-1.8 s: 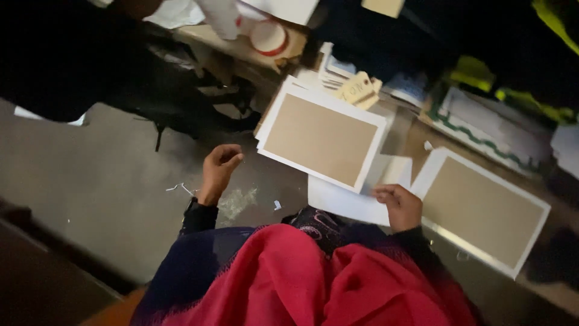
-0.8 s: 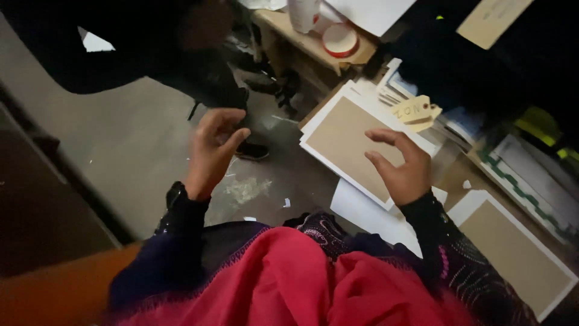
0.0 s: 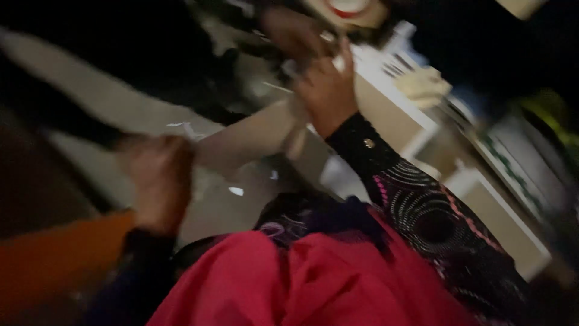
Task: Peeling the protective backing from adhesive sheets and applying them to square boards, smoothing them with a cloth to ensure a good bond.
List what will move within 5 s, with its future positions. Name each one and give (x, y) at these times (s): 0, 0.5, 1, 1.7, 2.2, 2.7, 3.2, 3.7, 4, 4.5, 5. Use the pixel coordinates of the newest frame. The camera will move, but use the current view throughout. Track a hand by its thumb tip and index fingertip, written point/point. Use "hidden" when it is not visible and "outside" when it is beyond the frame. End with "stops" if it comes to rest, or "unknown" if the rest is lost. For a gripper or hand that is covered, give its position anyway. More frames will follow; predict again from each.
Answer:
glossy white adhesive sheet: (258, 145) (432, 212) (493, 238) (488, 236) (487, 236) (481, 231) (483, 230) (486, 230) (482, 232) (492, 232) (502, 233)
left hand: (187, 147)/(189, 154) (396, 167)/(394, 165) (483, 179)/(479, 179) (481, 180)/(467, 165) (482, 178)/(473, 172) (476, 181)/(458, 164) (478, 181)/(462, 164) (483, 181)/(465, 164) (475, 179)/(461, 165) (485, 180)/(477, 168) (484, 181)/(490, 170)
right hand: (308, 84)/(299, 85) (506, 243)/(521, 243) (544, 266)/(552, 271) (536, 250)/(537, 268) (528, 253)/(524, 272) (530, 252)/(540, 270) (532, 255)/(539, 274) (534, 252)/(538, 272) (526, 255)/(532, 274) (527, 252)/(531, 271) (541, 254)/(552, 273)

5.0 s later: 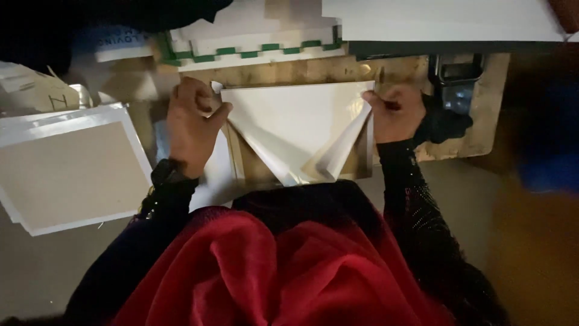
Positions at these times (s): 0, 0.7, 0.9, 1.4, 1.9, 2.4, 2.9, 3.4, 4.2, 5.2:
glossy white adhesive sheet: (300, 129) (300, 141) (301, 142) (304, 138) (304, 141) (304, 141) (303, 146) (299, 146) (297, 155) (458, 110)
brown board with white border: (300, 134) hidden hidden hidden hidden hidden hidden hidden (289, 168) (307, 152)
left hand: (227, 106)/(208, 99) (242, 193)/(228, 113) (236, 200)/(216, 123) (285, 169)/(267, 125) (227, 187)/(218, 169) (234, 199)/(227, 183) (229, 197)/(227, 188) (229, 188)/(226, 185) (221, 180)/(216, 174) (248, 174)/(234, 165)
right hand: (367, 90)/(386, 103) (365, 178)/(368, 102) (369, 187)/(366, 111) (307, 165)/(340, 124) (389, 177)/(389, 176) (373, 183)/(372, 177) (364, 188)/(365, 183) (364, 189)/(366, 181) (290, 178)/(293, 175) (525, 149)/(519, 141)

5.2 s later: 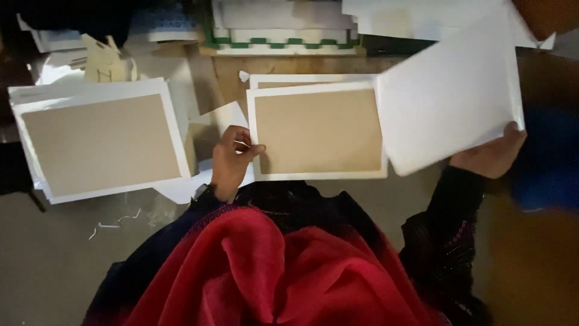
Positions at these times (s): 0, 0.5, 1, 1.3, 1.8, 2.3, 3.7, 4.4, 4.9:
glossy white adhesive sheet: (448, 95) (510, 98) (371, 129) (360, 154) (334, 156) (325, 149) (328, 124) (327, 123) (323, 124)
left hand: (263, 148)/(251, 139) (264, 141)/(253, 132) (296, 78)/(310, 101) (317, 98)/(295, 103) (312, 148)/(308, 119) (273, 129)/(256, 112) (260, 95)/(243, 93) stops
right hand: (506, 125)/(501, 120) outside/(568, 86) (378, 175)/(389, 172) (315, 196)/(309, 197) (357, 160)/(381, 146) (385, 125)/(397, 131) (378, 117)/(382, 118) (378, 114)/(383, 122) (381, 113)/(392, 116)

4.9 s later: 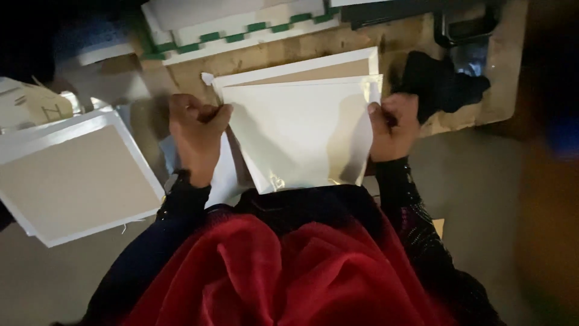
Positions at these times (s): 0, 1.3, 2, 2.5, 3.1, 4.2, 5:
left hand: (228, 108)/(200, 108) (225, 109)/(202, 109) (221, 109)/(199, 112) (225, 110)/(198, 111) (224, 112)/(217, 107) (234, 193)/(205, 125) (242, 182)/(214, 155)
right hand: (376, 102)/(389, 106) (374, 93)/(394, 98) (376, 87)/(384, 95) (380, 89)/(383, 97) (376, 90)/(376, 91) (392, 127)/(383, 91) (410, 98)/(443, 70)

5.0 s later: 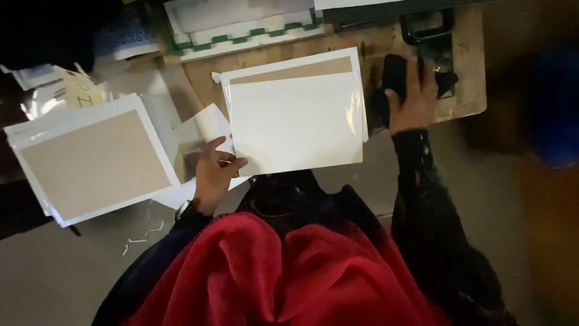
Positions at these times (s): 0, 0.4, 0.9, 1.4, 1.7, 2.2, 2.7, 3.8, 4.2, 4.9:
glossy white adhesive sheet: (297, 125) (293, 107) (291, 106) (285, 105) (287, 106) (285, 111) (296, 105) (293, 112) (287, 104) (287, 109)
black cloth: (412, 86) (416, 99) (303, 85) (321, 80) (234, 97) (269, 89) (282, 158) (378, 148) (308, 114) (369, 83)
left hand: (245, 159)/(222, 138) (244, 149)/(222, 129) (242, 148)/(239, 113) (239, 150)/(205, 120) (234, 149)/(201, 119) (217, 106)/(198, 89) (221, 102)/(211, 96) (247, 148)/(229, 133) (245, 145)/(227, 128) (245, 148)/(224, 125)
right hand: (393, 91)/(415, 61) (401, 103)/(425, 70) (285, 78)/(282, 66) (328, 87)/(326, 59) (220, 118)/(206, 95) (259, 103)/(254, 77) (286, 169)/(269, 159) (377, 138)/(371, 126) (297, 122)/(290, 103) (369, 104)/(364, 80)

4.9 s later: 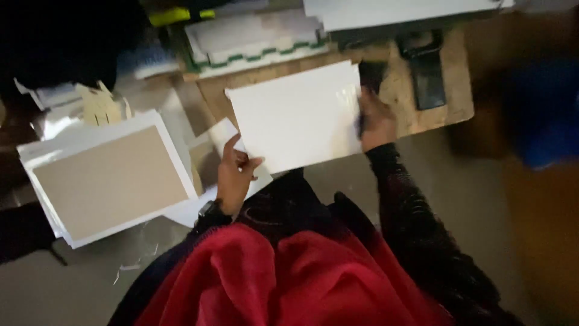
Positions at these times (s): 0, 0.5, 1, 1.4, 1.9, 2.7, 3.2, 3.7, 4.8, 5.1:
black cloth: (371, 95) (352, 88) (372, 124) (371, 100) (377, 115) (370, 118) (366, 99) (388, 104) (294, 92) (302, 132)
left hand: (260, 155)/(238, 134) (259, 158)/(239, 133) (306, 148)/(304, 113) (320, 146)/(313, 110) (321, 146)/(313, 109) (319, 148)/(309, 108) (316, 154)/(305, 109) (288, 147)/(259, 111) (269, 157)/(234, 127) (267, 160)/(235, 132)
right hand: (371, 113)/(366, 92) (339, 110)/(331, 99) (365, 108)/(370, 104) (349, 81)/(354, 85) (348, 115)/(356, 116) (336, 114)/(343, 115) (344, 116)/(347, 113) (386, 88)/(387, 89) (279, 106)/(271, 99) (282, 138)/(284, 136)

